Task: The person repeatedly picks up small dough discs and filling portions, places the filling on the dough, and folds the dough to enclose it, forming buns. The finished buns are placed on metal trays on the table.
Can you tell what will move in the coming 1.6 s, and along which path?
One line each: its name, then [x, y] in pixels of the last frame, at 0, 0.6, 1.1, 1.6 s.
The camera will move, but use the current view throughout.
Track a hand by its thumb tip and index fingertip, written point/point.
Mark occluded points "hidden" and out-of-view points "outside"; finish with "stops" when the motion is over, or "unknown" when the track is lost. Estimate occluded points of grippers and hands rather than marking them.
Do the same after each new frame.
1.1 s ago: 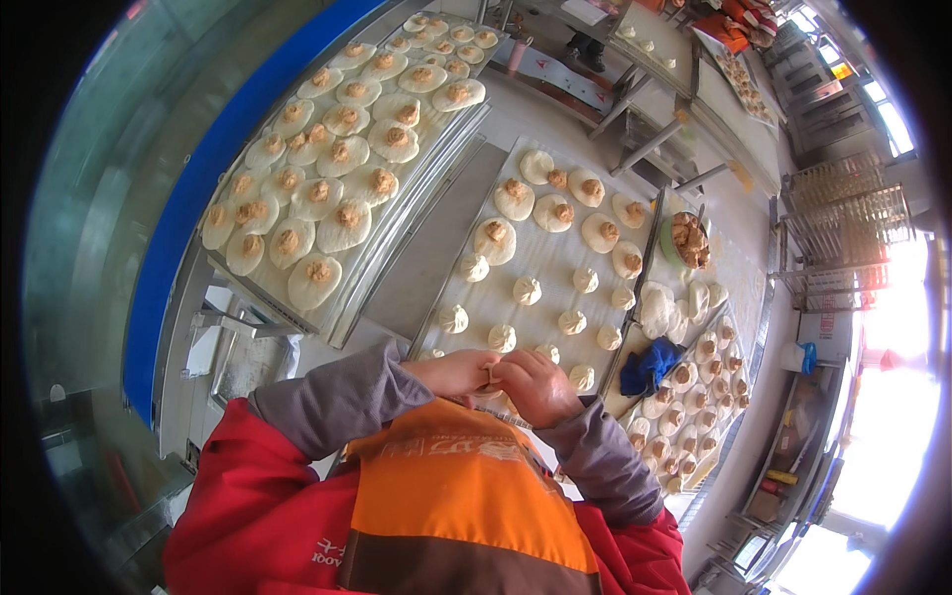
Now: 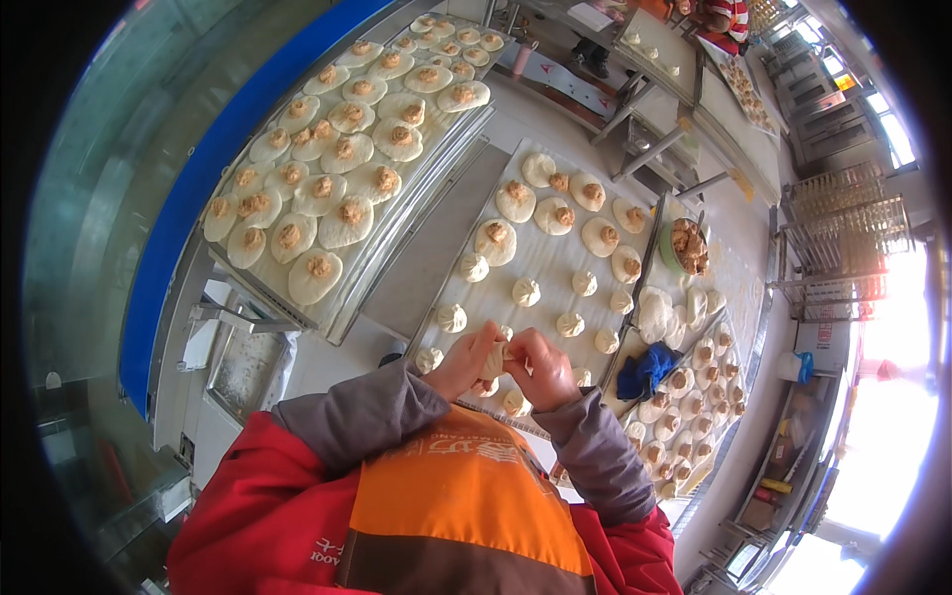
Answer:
filled white dough bun: [494, 363] [490, 359] [485, 363] [478, 378]
left hand: [491, 328]/[510, 346] [489, 335]/[502, 340] [481, 325]/[498, 352] [487, 328]/[491, 378]
right hand: [508, 362]/[514, 353] [506, 357]/[510, 350] [500, 361]/[506, 352] [491, 379]/[492, 369]

